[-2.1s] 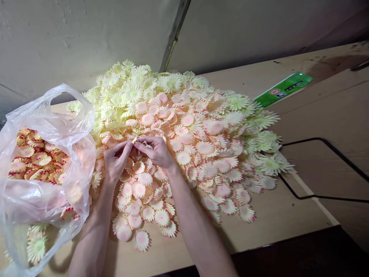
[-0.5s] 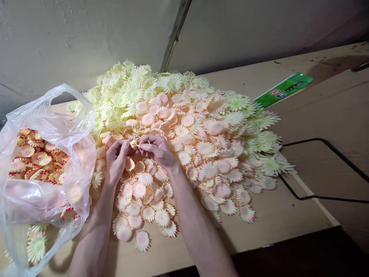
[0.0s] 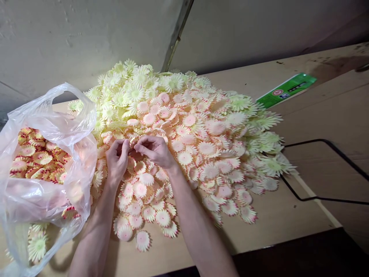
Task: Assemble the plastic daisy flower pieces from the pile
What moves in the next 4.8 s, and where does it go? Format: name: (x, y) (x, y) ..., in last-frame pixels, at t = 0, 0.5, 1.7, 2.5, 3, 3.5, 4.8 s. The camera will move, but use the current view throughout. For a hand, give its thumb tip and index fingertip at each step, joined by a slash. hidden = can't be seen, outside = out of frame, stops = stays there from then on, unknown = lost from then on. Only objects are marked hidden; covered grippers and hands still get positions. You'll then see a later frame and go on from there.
stack of pink-tipped daisy pieces: (133, 142) (134, 142) (115, 142) (136, 140) (136, 140) (136, 139) (137, 143)
left hand: (129, 141)/(130, 145) (130, 140)/(131, 145) (115, 138)/(120, 143) (133, 142)/(133, 142) (134, 141)/(133, 141) (134, 142)/(133, 141) (134, 143)/(137, 144)
right hand: (133, 149)/(136, 149) (132, 150)/(136, 149) (163, 138)/(164, 146) (134, 145)/(134, 147) (135, 146)/(134, 147) (135, 144)/(135, 148) (134, 146)/(137, 150)

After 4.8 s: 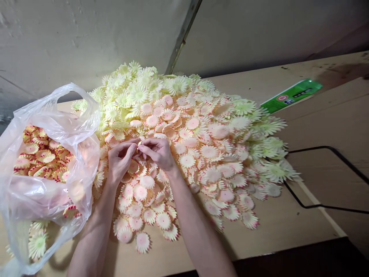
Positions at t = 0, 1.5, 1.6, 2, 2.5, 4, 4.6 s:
stack of pink-tipped daisy pieces: (140, 144) (139, 144) (138, 144) (131, 143) (134, 140) (138, 146) (139, 144)
pink-tipped daisy piece: hidden hidden hidden (141, 145) (157, 144) hidden hidden
left hand: (137, 144)/(139, 145) (135, 143)/(136, 146) (135, 143)/(137, 145) (126, 139)/(125, 148) (126, 140)/(126, 143) (134, 143)/(135, 149) (136, 145)/(136, 149)
right hand: (137, 147)/(140, 151) (135, 149)/(140, 153) (135, 149)/(140, 153) (141, 150)/(148, 154) (159, 146)/(164, 149) (139, 147)/(141, 149) (138, 148)/(142, 150)

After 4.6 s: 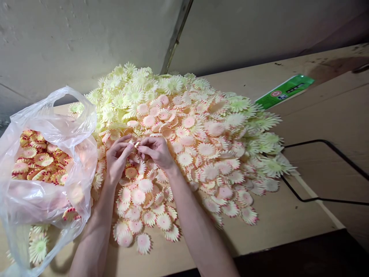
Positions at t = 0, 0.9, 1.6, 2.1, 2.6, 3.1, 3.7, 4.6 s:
stack of pink-tipped daisy pieces: (137, 145) (141, 144) (142, 148) (135, 147) (130, 143) (116, 141) (134, 141) (135, 144)
left hand: (133, 145)/(134, 150) (131, 143)/(132, 150) (130, 145)/(137, 147) (130, 144)/(133, 148) (120, 140)/(122, 148) (109, 137)/(119, 139) (132, 144)/(129, 142) (135, 145)/(134, 146)
right hand: (136, 148)/(140, 150) (153, 149)/(156, 149) (154, 148)/(158, 151) (134, 149)/(141, 156) (138, 145)/(141, 148) (148, 141)/(150, 148) (136, 146)/(136, 146) (137, 146)/(134, 147)

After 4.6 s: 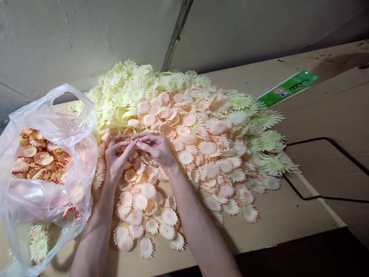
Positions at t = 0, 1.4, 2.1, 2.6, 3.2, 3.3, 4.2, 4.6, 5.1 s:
stack of pink-tipped daisy pieces: (135, 142) (135, 142) (135, 142) (135, 142) (137, 143) (135, 143) (114, 139) (119, 142) (123, 153)
left hand: (135, 144)/(134, 145) (134, 144)/(133, 144) (134, 145)/(133, 143) (135, 145)/(135, 144) (137, 145)/(135, 145) (135, 144)/(134, 146) (115, 137)/(120, 137) (117, 137)/(121, 137) (121, 139)/(123, 135)
right hand: (137, 144)/(135, 146) (137, 145)/(133, 144) (136, 146)/(134, 145) (136, 145)/(135, 146) (136, 146)/(135, 147) (135, 146)/(135, 148) (170, 139)/(163, 146) (125, 163)/(128, 155) (128, 156)/(129, 154)

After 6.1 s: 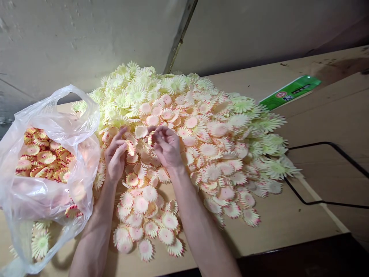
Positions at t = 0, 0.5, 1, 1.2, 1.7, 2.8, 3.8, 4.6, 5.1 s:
stack of pink-tipped daisy pieces: (130, 148) (131, 144) (123, 144) (120, 144) (117, 142) (138, 142) stops
right hand: (151, 134)/(154, 134) (138, 145)/(141, 138) (135, 164)/(140, 156) (129, 184)/(132, 173) (139, 150)/(142, 148) (139, 144)/(144, 143) (140, 148)/(139, 149) (141, 143)/(141, 145) (138, 146)/(139, 147)

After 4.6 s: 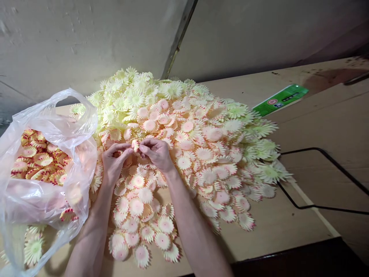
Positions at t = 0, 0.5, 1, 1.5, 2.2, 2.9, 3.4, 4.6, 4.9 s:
pink-tipped daisy piece: hidden hidden hidden hidden hidden (143, 150) (166, 144) hidden hidden
left hand: (133, 148)/(131, 147) (134, 148)/(133, 147) (128, 145)/(129, 150) (130, 145)/(131, 148) (131, 145)/(132, 149) (128, 146)/(130, 153) (123, 143)/(124, 151) (135, 150)/(133, 147) (133, 147)/(132, 146)
right hand: (137, 146)/(138, 149) (135, 149)/(136, 150) (139, 150)/(139, 152) (129, 157)/(135, 151) (133, 152)/(138, 149) (147, 149)/(158, 148) (173, 144)/(171, 145) (137, 145)/(136, 150) (136, 148)/(134, 150)

